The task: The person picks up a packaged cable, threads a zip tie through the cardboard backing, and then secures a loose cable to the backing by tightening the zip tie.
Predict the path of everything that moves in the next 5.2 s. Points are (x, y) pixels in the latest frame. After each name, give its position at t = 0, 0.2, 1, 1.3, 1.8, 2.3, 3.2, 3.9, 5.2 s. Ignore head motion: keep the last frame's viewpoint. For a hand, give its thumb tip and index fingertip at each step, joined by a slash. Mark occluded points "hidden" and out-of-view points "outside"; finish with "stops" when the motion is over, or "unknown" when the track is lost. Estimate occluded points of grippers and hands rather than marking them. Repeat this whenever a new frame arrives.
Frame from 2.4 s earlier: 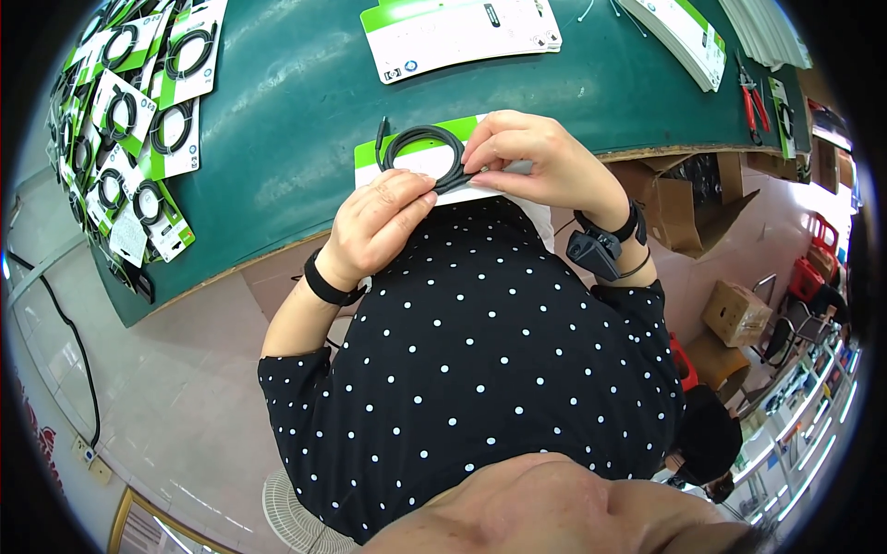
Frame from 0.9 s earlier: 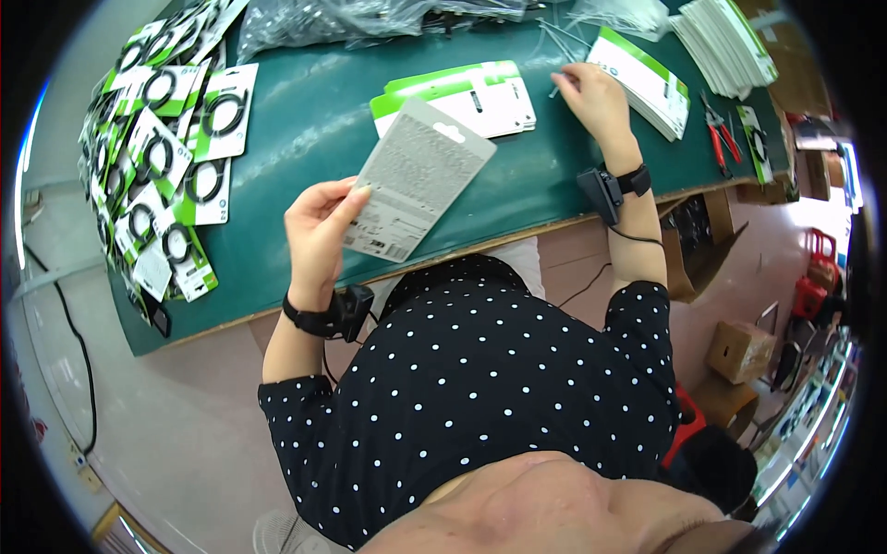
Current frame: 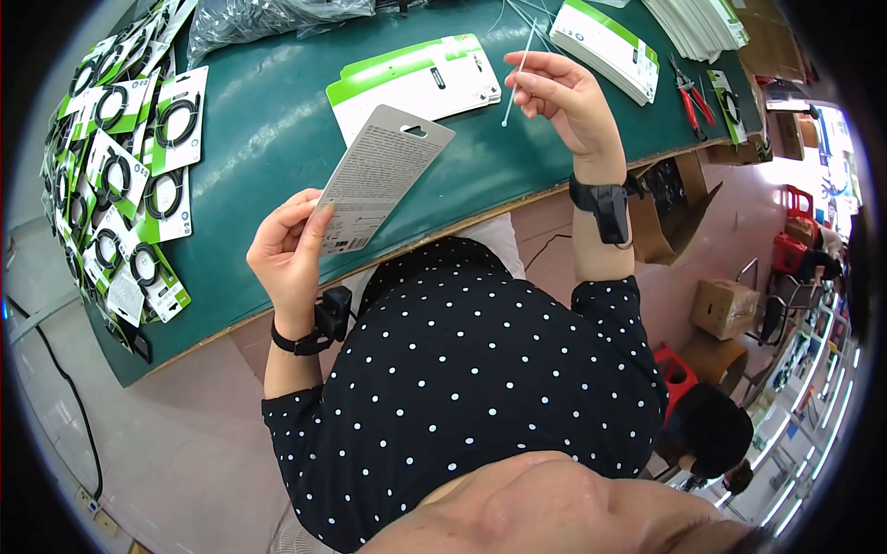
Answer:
green and white cardboard backing card: (380, 177) (383, 178) (396, 166) (394, 165) (404, 161) (407, 159) (383, 159) (404, 166) (436, 244)
coiled black cable: hidden hidden hidden hidden hidden hidden (363, 145) (365, 170) hidden
white zip tie: (520, 72) (506, 89) (482, 115) (472, 127) (420, 207) (418, 212) (404, 218) (401, 210) (424, 188)
left hand: (323, 213)/(314, 203) (330, 211)/(321, 199) (343, 200)/(335, 187) (346, 197)/(338, 183) (358, 193)/(352, 181) (361, 194)/(354, 181) (350, 197)/(338, 189) (370, 203)/(364, 202) (418, 214)/(413, 210)
right hand: (525, 75)/(509, 66) (512, 91)/(493, 80) (486, 119)/(476, 107) (478, 126)/(468, 113) (422, 212)/(429, 212) (414, 213)/(426, 215) (401, 228)/(418, 223) (397, 217)/(411, 216) (439, 204)/(421, 189)

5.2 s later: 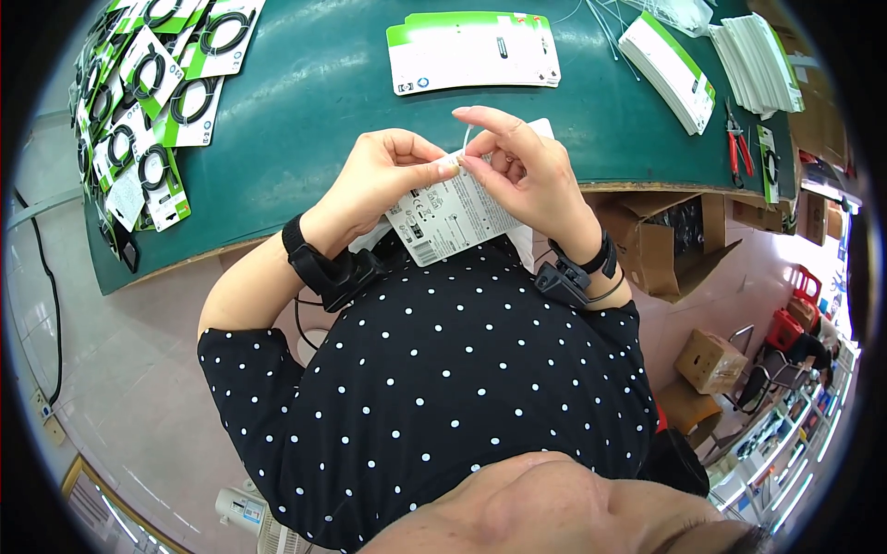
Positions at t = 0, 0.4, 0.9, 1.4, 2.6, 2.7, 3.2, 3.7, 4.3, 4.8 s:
green and white cardboard backing card: (460, 205) (454, 210) (469, 200) (474, 196) (477, 191) (473, 185) (430, 152) (433, 138) (454, 161) (438, 158)
white zip tie: (464, 143) (453, 160) (479, 135) (491, 126) (600, 93) (620, 95) (733, 138) (744, 149) hidden hidden
left hand: (450, 170)/(445, 165) (450, 172)/(446, 167) (452, 171)/(446, 168) (458, 166)/(451, 160) (434, 169)/(430, 162) (428, 165)/(424, 158) (383, 138)/(383, 132) (383, 126)/(382, 118) (393, 156)/(390, 143) (374, 156)/(371, 143)
right hand: (475, 163)/(462, 142) (472, 161)/(463, 152) (490, 131)/(486, 119) (509, 119)/(507, 109) (657, 95)/(657, 87) (674, 104)/(675, 98) (748, 170)/(744, 166) (750, 154)/(751, 153) (595, 37)/(595, 35) (655, 59)/(669, 47)

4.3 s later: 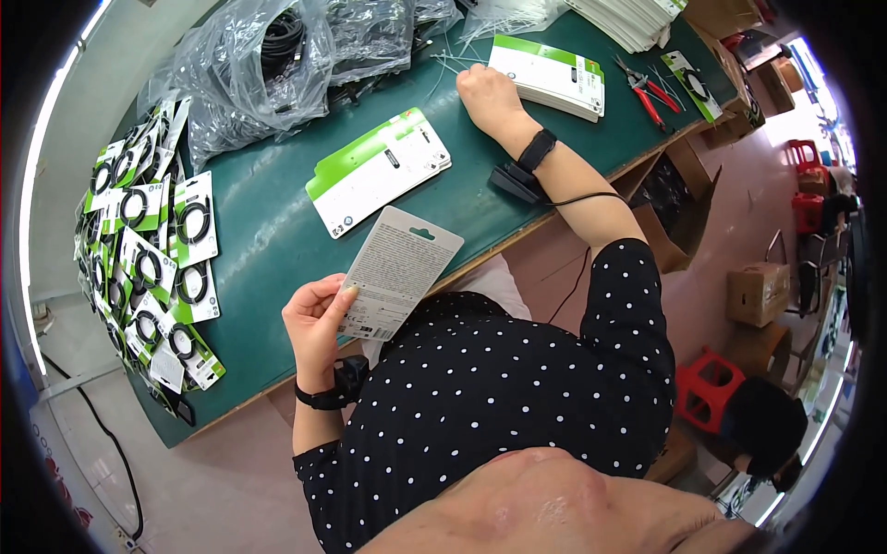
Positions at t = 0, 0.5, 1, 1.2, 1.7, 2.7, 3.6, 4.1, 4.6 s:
green and white cardboard backing card: (395, 274) (383, 277) (389, 270) (385, 269) (387, 256) (361, 224) (361, 233) (361, 239) (389, 237)
coiled black cable: hidden hidden hidden hidden hidden (340, 220) (340, 235) (340, 243) (350, 252)
white zip tie: hidden hidden (451, 70) (456, 93) (459, 134) (391, 283) (394, 283) (398, 288) (411, 298)
left hand: (348, 292)/(342, 282) (336, 296)/(331, 286) (340, 292)/(335, 282) (337, 290)/(332, 280) (338, 280)/(332, 268) (339, 265)/(326, 259) unknown
right hand: (469, 90)/(469, 88) (527, 74)/(532, 53) (455, 84)/(455, 77) (453, 90)/(454, 87) (463, 121)/(457, 116) (380, 282)/(386, 273) (382, 279)/(387, 272) (385, 282)/(391, 278) (388, 275)/(386, 264)

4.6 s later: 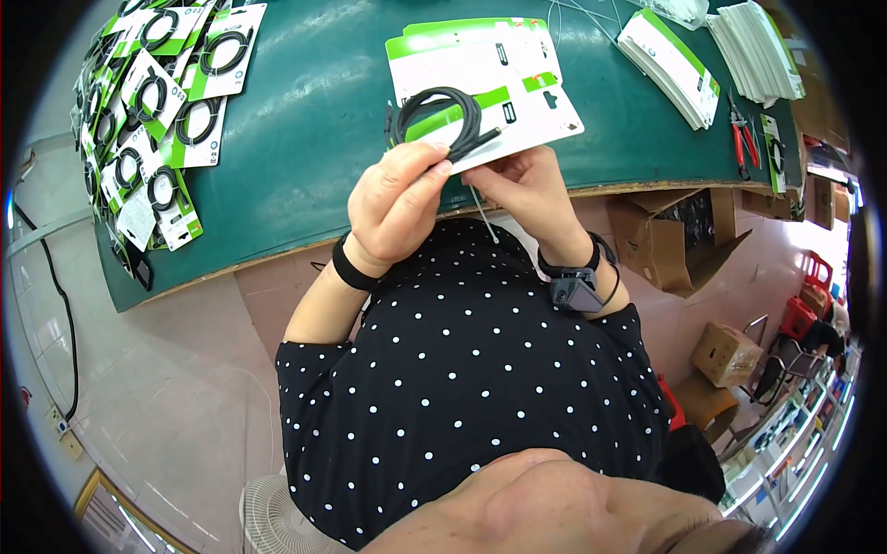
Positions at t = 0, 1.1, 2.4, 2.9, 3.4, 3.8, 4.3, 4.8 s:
green and white cardboard backing card: (492, 125) (471, 226) (484, 246) (485, 245) (481, 247) (498, 239) (512, 260) (509, 272)
coiled black cable: (437, 122) hidden hidden hidden hidden hidden (470, 234) (483, 242)
white zip tie: (478, 204) (474, 158) (476, 202) (480, 206) (486, 212) (486, 223) (487, 217) (500, 254)
left hand: (434, 164)/(438, 157) (470, 187)/(464, 179) (473, 211)/(466, 204) (473, 215)/(467, 205) (479, 219)/(467, 209) (476, 231)/(468, 215) (466, 272)/(470, 270) (469, 281)/(475, 279)
right hand: (463, 167)/(463, 155) (488, 180)/(472, 127) (497, 209)/(486, 203) (500, 216)/(500, 209) (503, 216)/(500, 207) (535, 219)/(531, 206) (507, 230)/(503, 222) (515, 254)/(517, 245)

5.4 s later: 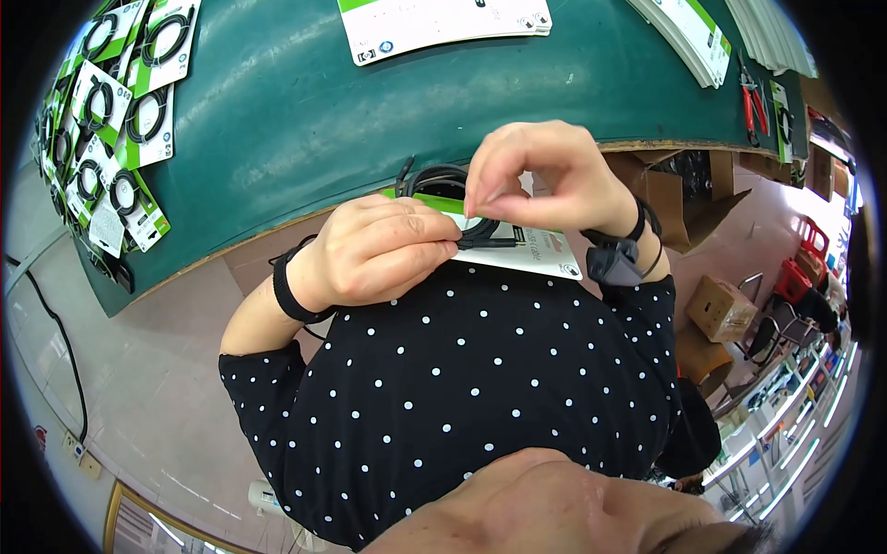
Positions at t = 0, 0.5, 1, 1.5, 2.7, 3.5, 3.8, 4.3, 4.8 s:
green and white cardboard backing card: (492, 240) (481, 246) (483, 242) (479, 246) (491, 262) (448, 101) (438, 86) (426, 95) (434, 128)
coiled black cable: (446, 198) (444, 202) (449, 198) (448, 200) (451, 210) (384, 92) (364, 89) (358, 98) (378, 125)
white zip tie: (466, 222) (468, 236) (474, 236) (472, 237) (467, 250) (391, 105) (388, 95) (396, 126) (407, 159)
left hand: (438, 246)/(446, 244) (444, 249)/(450, 245) (446, 251)/(451, 243) (445, 251)/(451, 244) (445, 253)/(449, 250) (385, 137)/(378, 134) (377, 127)/(366, 122) (379, 142)/(370, 143) (385, 166)/(378, 168)
right hand: (490, 205)/(487, 200) (501, 225)/(489, 212) (502, 221)/(492, 212) (499, 225)/(493, 217) (490, 237)/(480, 231) (468, 145)/(465, 138) (416, 149)/(412, 136) (416, 157)/(411, 151) (434, 181)/(424, 170)

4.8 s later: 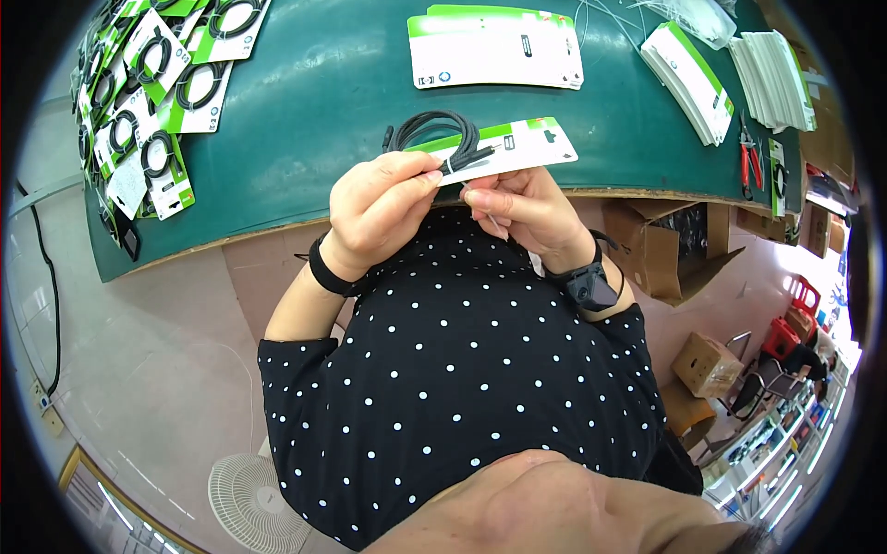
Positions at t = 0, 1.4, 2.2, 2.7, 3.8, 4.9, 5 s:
green and white cardboard backing card: (482, 151) (453, 199) (452, 200) (444, 200) (453, 204) (448, 199) (449, 198)
coiled black cable: (435, 140) (446, 196) stops
white zip tie: (455, 175) (451, 224) (449, 223) (451, 225) (447, 228) (438, 226) (438, 225)
left hand: (433, 178)/(431, 176) (420, 187)/(429, 158) (424, 184)/(441, 158) (444, 241)/(447, 214) (427, 191)/(422, 173) (437, 239)/(451, 179) (438, 240)/(451, 179)
right hand: (475, 196)/(467, 186) (470, 186)/(475, 165) (464, 187)/(470, 167) (460, 173)/(463, 159) (463, 165)/(443, 156) (479, 226)/(469, 216) (479, 226)/(468, 216)

